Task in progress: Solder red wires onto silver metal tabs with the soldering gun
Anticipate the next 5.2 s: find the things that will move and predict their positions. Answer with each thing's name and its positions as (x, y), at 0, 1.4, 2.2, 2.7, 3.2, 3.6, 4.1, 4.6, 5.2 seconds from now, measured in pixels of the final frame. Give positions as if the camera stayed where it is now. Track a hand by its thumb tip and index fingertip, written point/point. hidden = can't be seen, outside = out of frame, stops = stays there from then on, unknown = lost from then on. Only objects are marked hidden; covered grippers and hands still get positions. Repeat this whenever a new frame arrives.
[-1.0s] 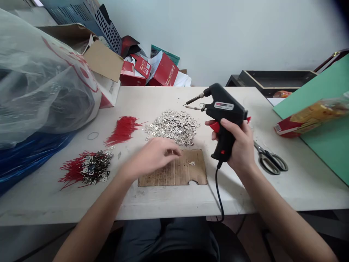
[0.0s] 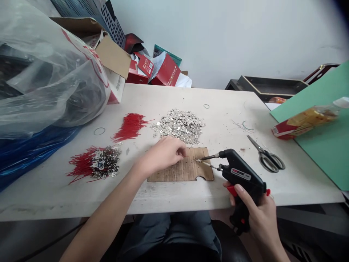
left hand: (179, 156)/(184, 160) (186, 159)/(182, 161) stops
right hand: (235, 181)/(228, 186) (232, 183)/(229, 193) (232, 182)/(228, 191) (233, 182)/(228, 191) (234, 181)/(229, 191) (233, 182)/(228, 191) (232, 181)/(229, 191) (232, 181)/(231, 195) (232, 181)/(228, 190)

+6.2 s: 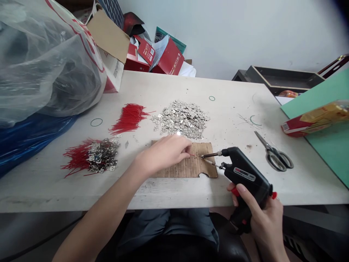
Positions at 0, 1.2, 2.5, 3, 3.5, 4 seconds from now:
short red wire: (193, 155) (193, 156) (180, 141) (187, 150) (192, 156) (193, 155)
left hand: (189, 155)/(183, 157) (188, 155)/(183, 157) (178, 142)/(173, 146) (181, 149)/(180, 154) (186, 154)/(185, 158) (187, 153)/(184, 157)

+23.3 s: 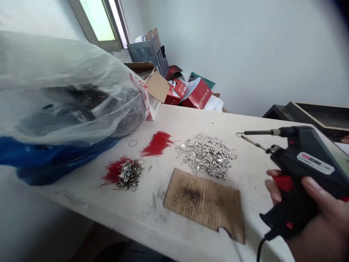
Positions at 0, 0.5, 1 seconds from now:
black and red soldering gun: (310, 175) (282, 169) (288, 168)
right hand: (295, 172)/(287, 166) (279, 169)/(267, 168) (282, 169)/(271, 163)

